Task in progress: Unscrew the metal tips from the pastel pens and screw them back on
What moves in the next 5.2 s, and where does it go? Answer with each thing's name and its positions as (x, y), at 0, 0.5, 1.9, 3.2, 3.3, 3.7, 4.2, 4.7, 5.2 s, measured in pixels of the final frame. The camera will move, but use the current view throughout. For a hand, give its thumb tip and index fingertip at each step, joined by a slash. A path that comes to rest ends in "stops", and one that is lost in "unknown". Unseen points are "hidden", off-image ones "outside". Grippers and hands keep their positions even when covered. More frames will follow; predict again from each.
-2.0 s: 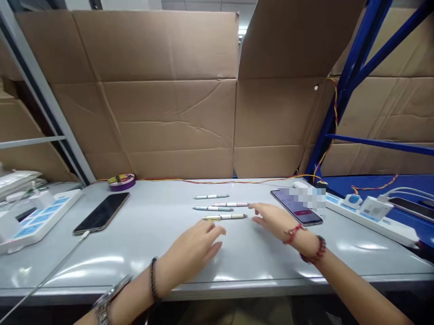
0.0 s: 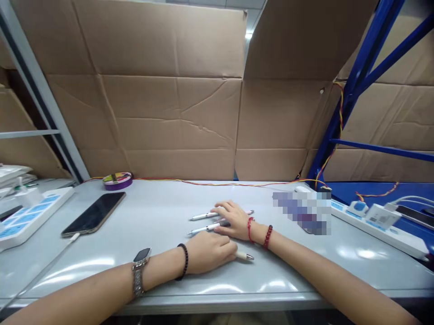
pastel yellow pen: (231, 253) (230, 250) (225, 246) (234, 252) stops
pastel blue pen: (209, 228) (209, 231) (227, 230) (223, 230) (225, 231) (236, 251) (235, 249) (232, 250) (237, 254)
pastel pink pen: (232, 217) (225, 227) (240, 226) stops
pastel green pen: (207, 216) (211, 222) (215, 220) stops
metal pen tip: (250, 258) (250, 257) (249, 250) (262, 247) stops
metal pen tip: (235, 213) (235, 213) (235, 213) (245, 230) (249, 235) (263, 248) (259, 256) (256, 255) (256, 258)
left hand: (233, 253)/(227, 252) (232, 255)/(229, 252) (228, 246)/(226, 248) (220, 232)/(218, 230) (221, 230)/(220, 229) (237, 257)/(233, 250) (233, 248)/(230, 248) (235, 253)/(233, 249) (231, 256)/(243, 250)
right hand: (216, 227)/(212, 213) (224, 231)/(217, 220) (251, 253)/(250, 255) (263, 241)/(257, 231) (267, 239)/(260, 230) (266, 250)/(273, 271) (261, 255)/(259, 259) (256, 258)/(254, 258) (258, 259)/(255, 260)

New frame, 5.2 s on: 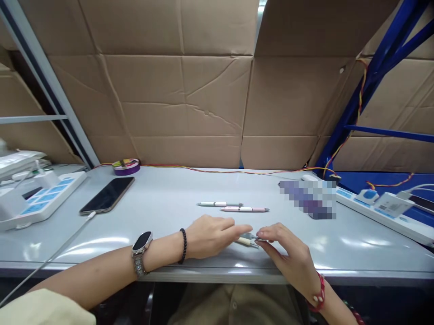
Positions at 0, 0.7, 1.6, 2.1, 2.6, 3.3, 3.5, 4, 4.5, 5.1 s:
pastel blue pen: (241, 235) (235, 236) (226, 228) (231, 228) (237, 229) stops
pastel pink pen: (245, 209) (245, 209) (245, 209) (251, 206) (236, 248) (238, 247) (239, 246) (237, 247) (237, 247) (233, 247)
metal pen tip: (260, 239) (264, 239) (280, 234) (280, 234) hidden hidden hidden hidden hidden hidden
metal pen tip: (267, 209) (267, 209) (267, 209) (277, 210) (260, 243) (259, 246) (258, 245) (257, 246) (259, 247) (261, 246)
left hand: (235, 236)/(247, 232) (232, 234)/(250, 235) (233, 235)/(236, 227) (237, 228)/(243, 220) (241, 251)/(238, 248) (240, 250)/(236, 247) (240, 248)/(235, 245) (237, 250)/(234, 246) (237, 249)/(244, 240) (233, 248)/(254, 245)
right hand: (261, 240)/(259, 241) (270, 240)/(268, 240) (277, 207)/(274, 208) (278, 210)/(276, 218) (260, 248)/(259, 248) (258, 246)/(259, 250) (260, 248)/(262, 250) (258, 246)/(253, 244) (258, 251)/(256, 243) (266, 247)/(263, 251)

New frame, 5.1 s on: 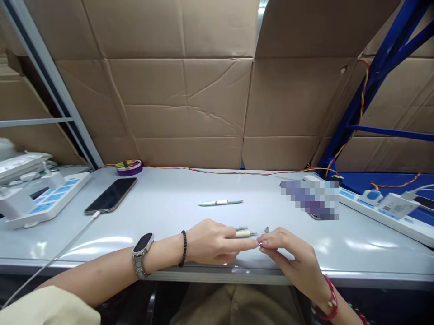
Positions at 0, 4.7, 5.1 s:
pastel pink pen: (234, 246) (209, 216) (209, 216)
pastel green pen: (221, 202) (216, 198) (217, 191)
metal pen tip: (262, 245) (277, 233) (277, 233)
metal pen tip: (241, 200) (234, 196) (239, 187)
left hand: (234, 247)/(254, 244) (215, 201)/(216, 204) (215, 195)/(216, 200)

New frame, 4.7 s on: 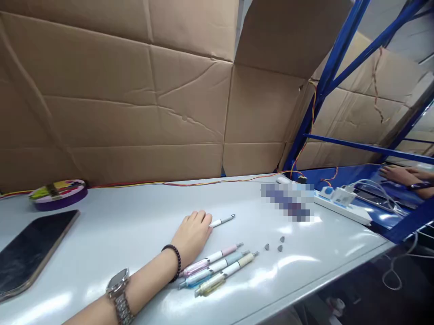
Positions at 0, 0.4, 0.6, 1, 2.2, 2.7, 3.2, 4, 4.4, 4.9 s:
pastel green pen: (214, 224) (226, 226) (250, 252) (270, 316) outside outside outside (227, 264) (249, 278) (249, 278)
metal pen tip: (233, 216) (242, 206) (263, 227) hidden (269, 283) (266, 290) (270, 289) (284, 263) (288, 254) (290, 255)
left hand: (209, 225)/(210, 228) (212, 220)/(212, 225) (229, 242)/(223, 239) (238, 272)/(225, 273) (247, 313)/(242, 296) (243, 305)/(235, 308) (237, 308)/(262, 289) (214, 235)/(216, 235) (223, 241)/(223, 231) (231, 278)/(235, 241)

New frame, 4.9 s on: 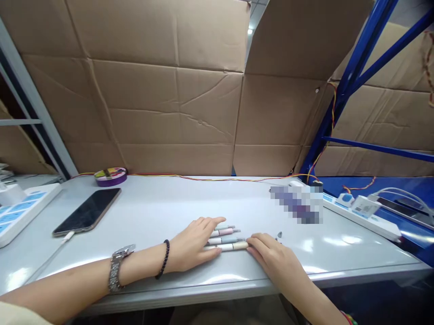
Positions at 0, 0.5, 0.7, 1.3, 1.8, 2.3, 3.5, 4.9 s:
pastel yellow pen: (226, 246) (227, 246) (227, 251) (223, 245) (224, 257) (223, 250) (226, 256) (238, 262)
metal pen tip: (278, 246) (278, 245) hidden hidden hidden (269, 247) (256, 255) (267, 247)
left hand: (220, 250)/(227, 224) (223, 257)/(222, 248) (222, 252)/(217, 250) (218, 248)/(217, 251) (222, 258)/(218, 259) (222, 254)/(220, 253) (228, 254)/(219, 264) (229, 314)/(242, 281)
right hand: (250, 245)/(246, 245) (280, 232)/(270, 226) (279, 237)/(273, 235) (279, 242)/(278, 244) (277, 248)/(275, 254) (269, 250)/(267, 250) (253, 256)/(249, 261) (254, 249)/(253, 253)

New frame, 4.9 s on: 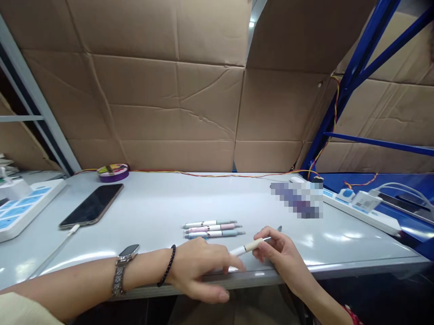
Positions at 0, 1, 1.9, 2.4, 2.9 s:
pastel yellow pen: (239, 251) (223, 209) (210, 216) stops
pastel blue pen: (214, 234) (214, 234) (217, 235) (225, 239) (224, 243)
metal pen tip: (276, 234) (276, 234) (276, 234) (269, 235) (267, 242)
metal pen tip: (267, 238) (247, 190) (231, 213) stops
left hand: (230, 300)/(242, 270) (213, 224)/(226, 222) (216, 241)/(214, 235) (221, 243)/(217, 244) (221, 247)/(217, 247)
right hand: (254, 241)/(254, 244) (281, 229)/(271, 229) (278, 227)/(275, 228) (270, 237)/(266, 236) (268, 243)/(265, 242)

